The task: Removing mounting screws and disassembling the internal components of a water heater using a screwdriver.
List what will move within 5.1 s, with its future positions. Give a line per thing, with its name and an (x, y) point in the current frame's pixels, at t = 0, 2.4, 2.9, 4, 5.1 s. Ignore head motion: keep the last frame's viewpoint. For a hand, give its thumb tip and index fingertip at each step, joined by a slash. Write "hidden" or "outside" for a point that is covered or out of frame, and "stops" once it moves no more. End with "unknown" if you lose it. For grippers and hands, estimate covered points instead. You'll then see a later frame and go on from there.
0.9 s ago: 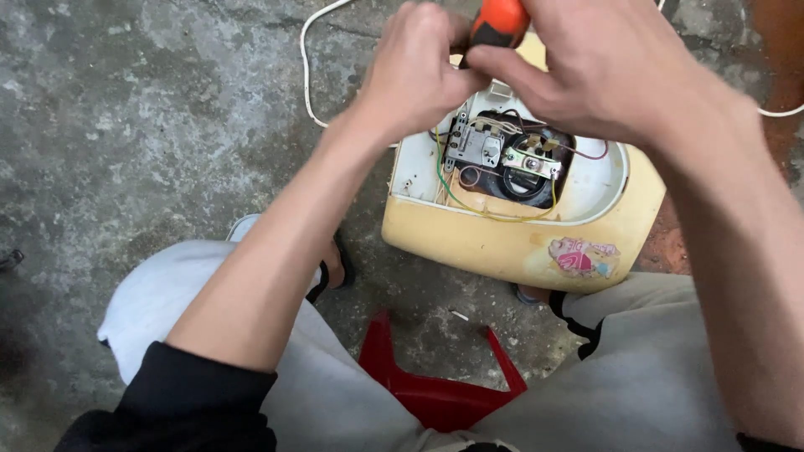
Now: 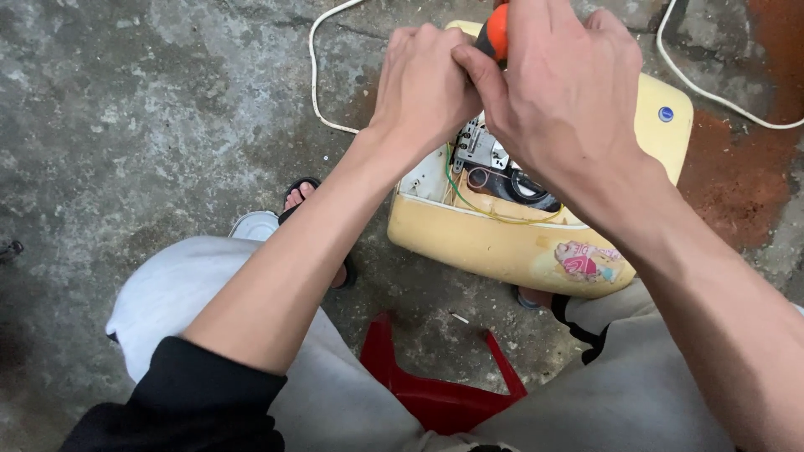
orange and grey screwdriver: (494, 38) (729, 254) (702, 327) outside outside
beige cover panel with grey underside: (255, 226) (243, 241) (155, 285) outside outside
round control knob: hidden (237, 271) (151, 302) (93, 433) outside
left hand: (471, 72)/(460, 80) (250, 290)/(256, 292) (163, 336)/(170, 328) outside outside
right hand: (466, 39)/(508, 14) (682, 214)/(669, 212) (701, 270)/(706, 280) outside outside

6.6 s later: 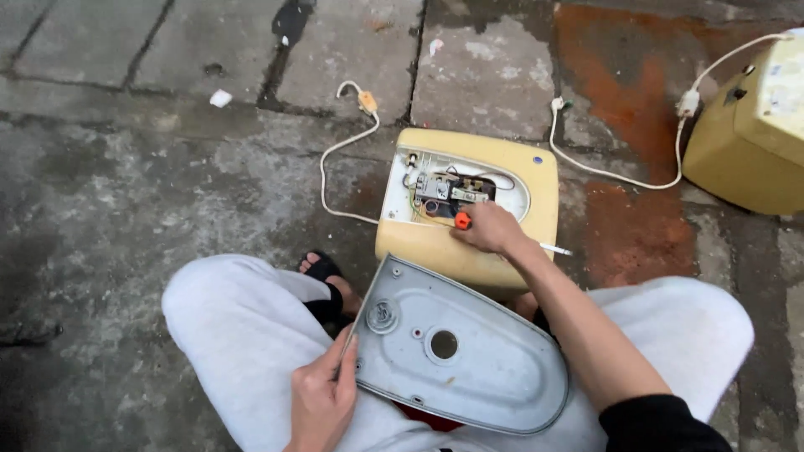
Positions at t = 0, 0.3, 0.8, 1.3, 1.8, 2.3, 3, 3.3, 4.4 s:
orange and grey screwdriver: (502, 234) (495, 226) (483, 220) (477, 212) (511, 201) (491, 241) (488, 317) (475, 315) (625, 232)
beige cover panel with grey underside: (452, 347) (458, 343) (457, 341) (453, 340) (454, 342) (449, 339) (458, 340) (459, 340) (451, 240)
round control knob: (382, 315) (383, 313) (381, 314) (378, 314) (380, 314) (379, 312) (389, 309) (393, 306) (585, 209)
left hand: (355, 353)/(354, 330) (355, 350)/(354, 328) (354, 348)/(354, 326) (351, 346)/(349, 326) (353, 348)/(352, 328) (353, 344)/(353, 324) (363, 341)/(364, 319) (365, 341)/(365, 319) (355, 228)/(353, 243)
right hand: (459, 236)/(472, 232) (457, 231)/(470, 228) (452, 222)/(471, 225) (446, 222)/(463, 213) (476, 193)/(472, 198) (476, 251)/(454, 228) (393, 336)/(422, 292) (393, 325)/(408, 294) (576, 223)/(599, 191)

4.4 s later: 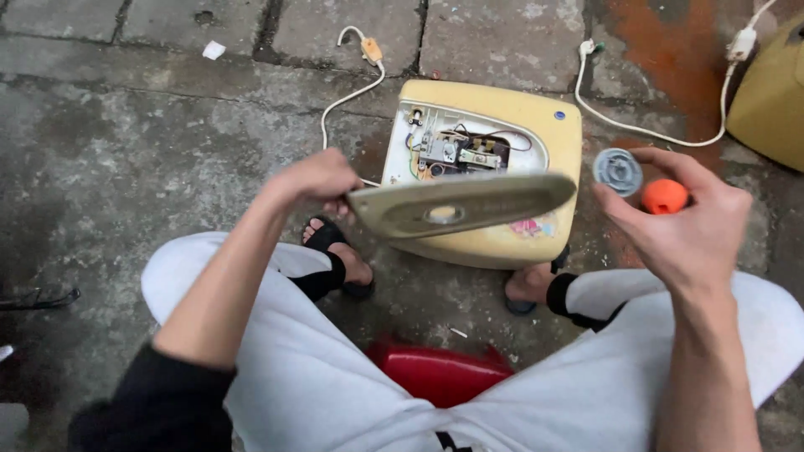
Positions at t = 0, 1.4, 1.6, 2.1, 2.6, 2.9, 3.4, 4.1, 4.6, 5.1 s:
orange and grey screwdriver: (665, 201) (622, 217) (613, 217) (601, 222) (599, 220) (598, 224) (596, 226) (594, 234) (599, 232) (571, 216)
beige cover panel with grey underside: (459, 206) (444, 156) (449, 154) (451, 156) (453, 152) (452, 155) (452, 155) (457, 155) (464, 160) (472, 154)
round control knob: (617, 172) (580, 194) (573, 195) (564, 200) (560, 199) (560, 202) (559, 205) (558, 211) (562, 209) (541, 195)
small metal screws: (617, 169) (578, 191) (571, 192) (561, 197) (558, 196) (557, 199) (556, 202) (555, 208) (559, 206) (539, 193)
left hand: (353, 194)/(351, 211) (388, 136)/(373, 148) (397, 136)/(379, 149) (397, 137)/(382, 153) (397, 134)/(386, 153) (397, 136)/(384, 151) (399, 134)/(381, 151) (401, 136)/(384, 151) (407, 143)/(400, 160) (383, 142)/(398, 160)
right hand: (604, 189)/(636, 151) (571, 219)/(596, 172) (566, 221)/(589, 175) (558, 223)/(580, 181) (554, 225)/(576, 179) (545, 229)/(577, 183) (548, 230)/(575, 183) (555, 239)/(574, 192) (554, 235)/(579, 187) (533, 222)/(562, 182)

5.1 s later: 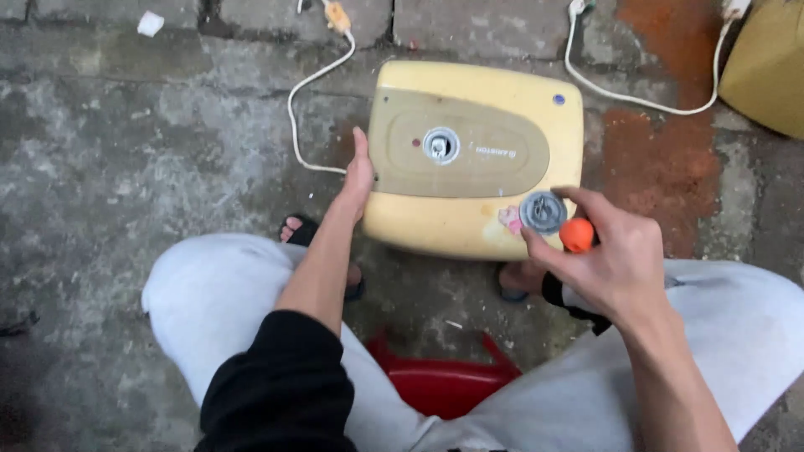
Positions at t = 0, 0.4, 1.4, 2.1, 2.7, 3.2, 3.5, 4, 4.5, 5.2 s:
orange and grey screwdriver: (577, 236) (558, 241) (502, 276) (508, 263) (530, 253) (535, 248) (533, 244) (504, 152) (494, 143) (492, 146)
round control knob: (543, 211) (523, 213) (455, 231) (464, 246) (486, 228) (487, 226) (486, 227) (451, 151) (444, 144) (441, 142)
small metal screws: (540, 210) (519, 210) hidden hidden (458, 237) (462, 242) (458, 239) hidden hidden hidden
left hand: (357, 139)/(375, 152) (398, 139)/(417, 146) (454, 174)/(508, 171) (454, 190)/(508, 194) (455, 176)/(513, 191) (467, 186)/(510, 203) (455, 181)/(507, 206) (277, 101)/(276, 144) (257, 103)/(265, 137) (246, 109)/(254, 139)
right hand: (535, 242)/(565, 196) (516, 238)/(541, 188) (460, 268)/(469, 231) (468, 249)/(476, 243) (491, 233)/(503, 225) (489, 250)/(498, 203) (485, 249)/(498, 203) (464, 170)/(463, 135) (451, 161)/(459, 133) (446, 154)/(461, 139)

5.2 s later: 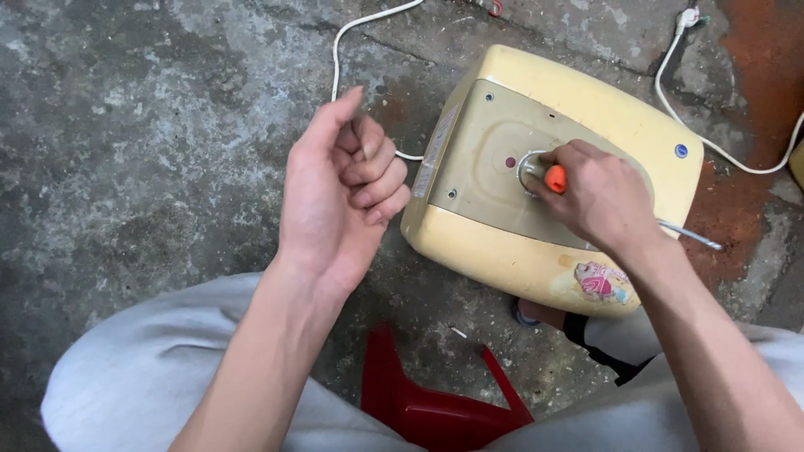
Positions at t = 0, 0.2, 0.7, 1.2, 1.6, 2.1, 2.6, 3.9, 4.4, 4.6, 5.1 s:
orange and grey screwdriver: (597, 196) (591, 204) (566, 176) (584, 187) (616, 226) (572, 206) (560, 173) (356, 108) (334, 106) (341, 123) (353, 127)
round control knob: (536, 171) (539, 170) (539, 172) (533, 178) (529, 185) (518, 182) (535, 186) (537, 173) (533, 169) (531, 175) (545, 168)
left hand: (350, 97)/(353, 155) (356, 104)/(356, 164) (362, 116)/(364, 178) (393, 114)/(389, 173) (418, 128)/(409, 184) (463, 128)/(456, 186) (461, 128)/(465, 176) (381, 93)/(405, 162) (365, 91)/(384, 170) (369, 93)/(389, 173) (374, 82)/(398, 161)
right hand: (535, 184)/(556, 170) (537, 185)/(546, 172) (537, 177)/(553, 171) (524, 183)/(550, 161) (602, 234)/(593, 195) (519, 200)/(539, 180) (527, 178)/(555, 165) (529, 170)/(541, 167) (535, 165)/(557, 156) (540, 185)/(550, 154) (542, 192)/(571, 165)

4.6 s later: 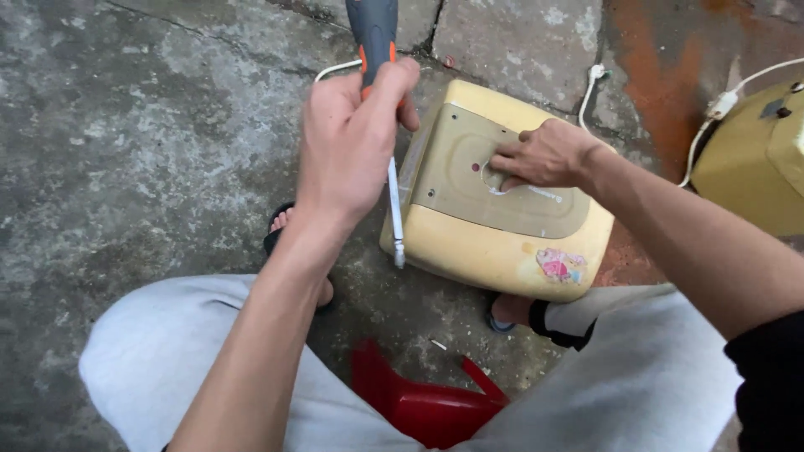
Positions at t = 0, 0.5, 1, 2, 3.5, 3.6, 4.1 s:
orange and grey screwdriver: (382, 94) (389, 98) (425, 101) (443, 97) (451, 96) (457, 99) (478, 102)
left hand: (406, 70)/(412, 134) (408, 64)/(418, 126) (444, 67)/(453, 129) (468, 66)/(477, 130) (477, 76)/(485, 136) (482, 77)/(487, 137) (506, 75)/(505, 138)
right hand: (506, 184)/(511, 159) (508, 189)/(528, 168) (496, 159)/(513, 199) (508, 182)/(499, 164) (500, 172)/(508, 161) (510, 170)/(509, 161) (496, 174)/(506, 183)

